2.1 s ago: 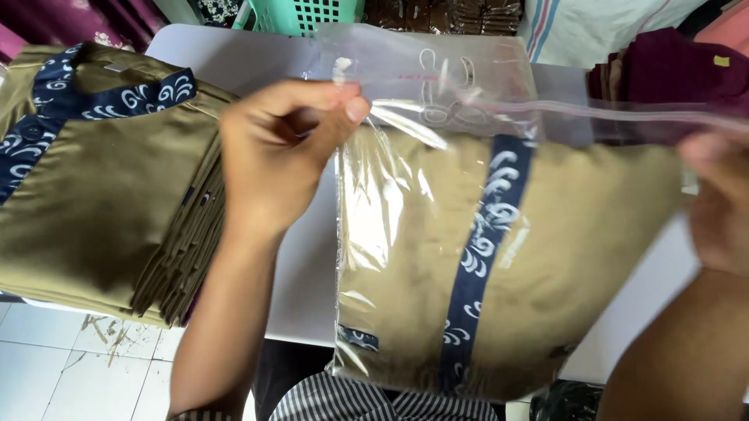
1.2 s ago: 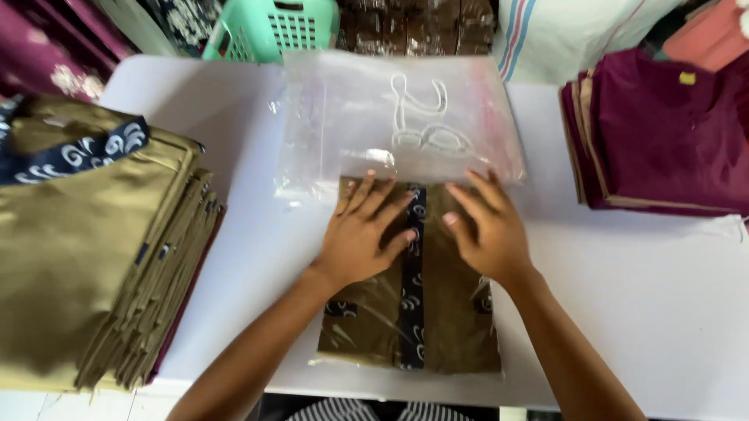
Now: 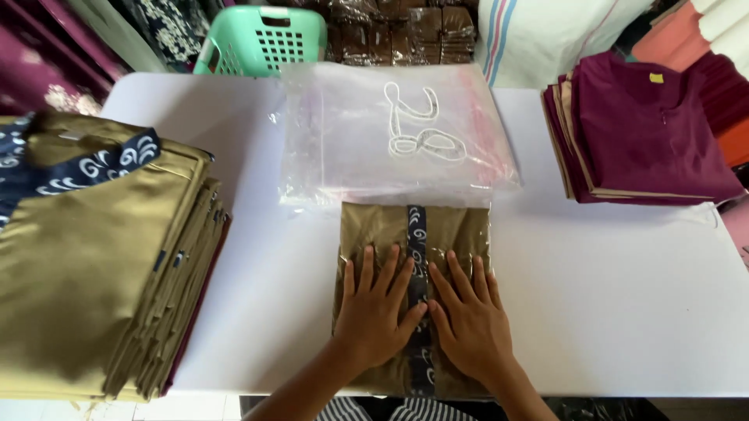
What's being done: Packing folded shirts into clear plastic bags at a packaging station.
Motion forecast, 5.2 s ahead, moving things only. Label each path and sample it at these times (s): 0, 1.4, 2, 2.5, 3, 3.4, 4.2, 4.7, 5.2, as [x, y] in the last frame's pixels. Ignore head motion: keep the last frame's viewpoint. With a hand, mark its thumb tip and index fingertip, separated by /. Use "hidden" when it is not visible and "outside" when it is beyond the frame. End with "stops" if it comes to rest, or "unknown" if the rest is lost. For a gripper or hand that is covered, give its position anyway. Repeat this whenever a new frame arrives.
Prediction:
olive shirt in clear plastic bag: [415, 299] [412, 296] [411, 285] stops
thin adhesive backing strip: hidden hidden hidden hidden hidden hidden [430, 184] [407, 185] [373, 179]
left hand: [426, 307]/[412, 259] [429, 261]/[418, 217] [477, 192]/[477, 192] [488, 193]/[480, 192] [489, 190]/[482, 193] [487, 182]/[481, 182] [406, 176]/[400, 173] [396, 155]/[389, 162] [363, 168]/[361, 169]
right hand: [431, 303]/[431, 263] [483, 202]/[482, 205] [490, 192]/[487, 190] [490, 194]/[486, 193] [492, 196]/[488, 194] [495, 192]/[490, 191] [489, 194]/[488, 191] stops

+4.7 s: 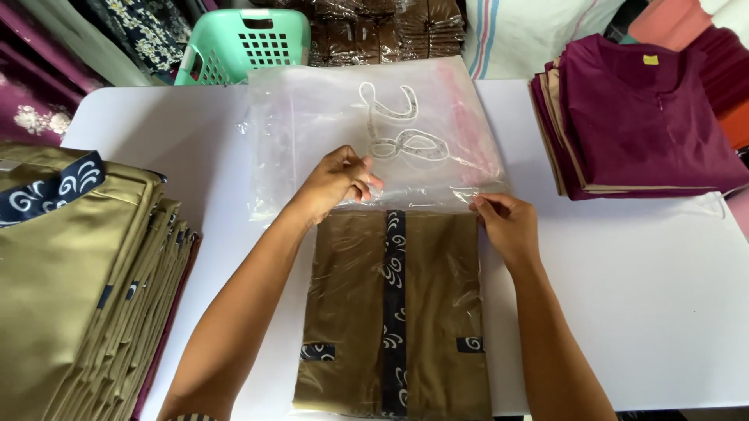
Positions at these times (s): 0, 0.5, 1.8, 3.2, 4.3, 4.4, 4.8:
thin adhesive backing strip: [386, 193] [351, 187] [257, 223] [258, 283] stops
left hand: [370, 163]/[364, 170] [339, 178]/[336, 179] [245, 213]/[233, 208] [313, 191]/[320, 204] [319, 209]/[319, 199] [317, 213]/[317, 199] [318, 225]/[315, 205]
right hand: [472, 200]/[472, 197] [474, 199]/[475, 196] [469, 209]/[479, 208] [477, 210]/[471, 204] [481, 212]/[473, 202] [481, 216]/[472, 203] [476, 225]/[471, 209]

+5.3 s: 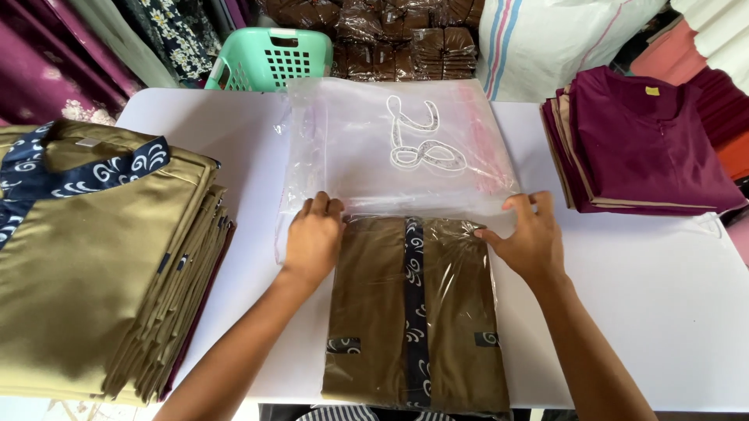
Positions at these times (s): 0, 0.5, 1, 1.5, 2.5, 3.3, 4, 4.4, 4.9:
olive shirt in clear plastic bag: [414, 306] [411, 294] [411, 292] [411, 288] [441, 300] [685, 351] outside outside [569, 203]
left hand: [345, 229]/[340, 215] [412, 270]/[395, 222] [412, 272]/[394, 223] [415, 293]/[396, 242] [370, 276]/[369, 253] [580, 366]/[592, 374] [668, 354]/[685, 293] [680, 347]/[697, 288] [489, 267]/[485, 236]
right hand: [484, 233]/[508, 211] [422, 263]/[426, 224] [422, 265]/[427, 225] [419, 291]/[419, 249] [505, 302]/[505, 296] [741, 369]/[716, 331] [697, 319]/[708, 285] [706, 310]/[714, 279] [580, 266]/[580, 241]

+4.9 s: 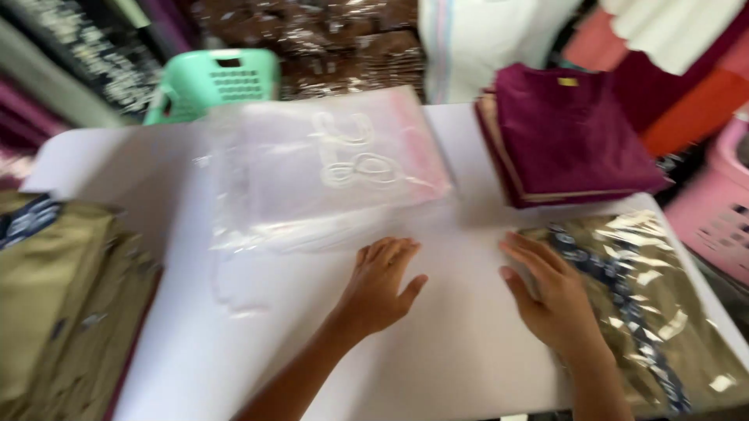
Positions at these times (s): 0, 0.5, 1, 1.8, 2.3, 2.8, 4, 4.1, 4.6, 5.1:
empty clear plastic bag: hidden hidden hidden hidden [322, 168] [274, 171] [202, 94] [236, 127] [325, 207] [327, 192]
left hand: [422, 280]/[418, 248] [208, 212]/[206, 196] [240, 166]/[212, 164] [249, 177]/[251, 174] [232, 177]/[238, 175] [184, 149]/[183, 141] outside [67, 46]/[64, 41] [229, 190]/[204, 176] [390, 246]/[367, 223]
right hand: [502, 272]/[499, 246] [301, 230]/[285, 206] [285, 217]/[279, 195] [285, 218]/[278, 198] [283, 217]/[277, 197] [284, 217]/[279, 197] [344, 163]/[296, 175] [358, 174]/[339, 172] [410, 203]/[425, 164] [393, 219]/[428, 175]

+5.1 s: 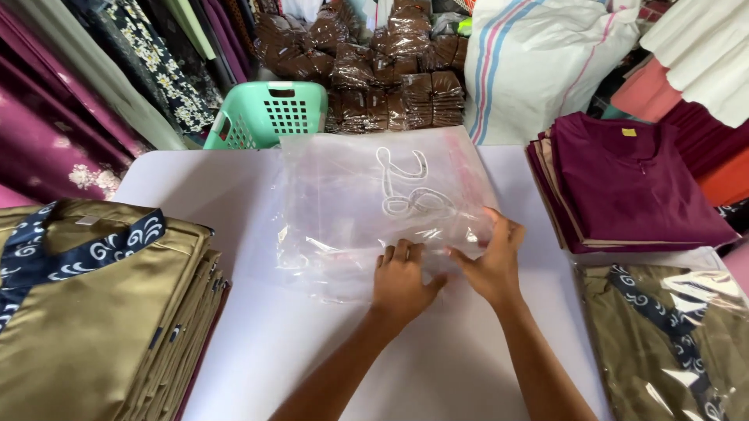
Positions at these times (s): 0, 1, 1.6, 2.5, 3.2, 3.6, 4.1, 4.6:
empty clear plastic bag: [386, 222] [389, 258] [386, 243] [387, 248] [348, 230] [361, 237] [361, 245] [368, 263]
left hand: [446, 279]/[422, 254] [383, 303]/[388, 300] [386, 292]/[396, 291] [357, 312]/[338, 264] [350, 275]/[352, 273] [341, 267]/[333, 316] [317, 274]/[334, 278] [373, 305]/[363, 261]
right hand: [449, 253]/[487, 213] [407, 315]/[416, 315] [409, 288]/[413, 292] [437, 278]/[432, 269] [375, 327]/[399, 294] [394, 307]/[402, 296] [404, 303]/[399, 304] [367, 371]/[390, 331]

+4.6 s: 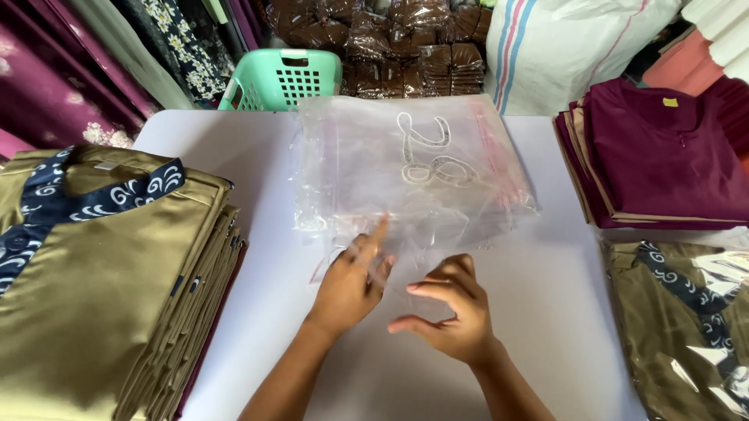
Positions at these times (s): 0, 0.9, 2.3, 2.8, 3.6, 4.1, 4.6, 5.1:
empty clear plastic bag: [392, 222] [393, 218] [350, 216] [347, 215] [351, 276] [164, 319] stops
left hand: [394, 267]/[385, 223] [409, 254]/[357, 203] [348, 155]/[309, 114] [383, 145]/[331, 99] [439, 319]/[423, 268] outside outside outside
right hand: [389, 328]/[415, 289] [427, 291]/[443, 258] [416, 301]/[407, 277] [408, 306]/[410, 268] [476, 262]/[469, 239] [468, 303]/[480, 288] [213, 338]/[197, 341] [171, 346]/[175, 344]

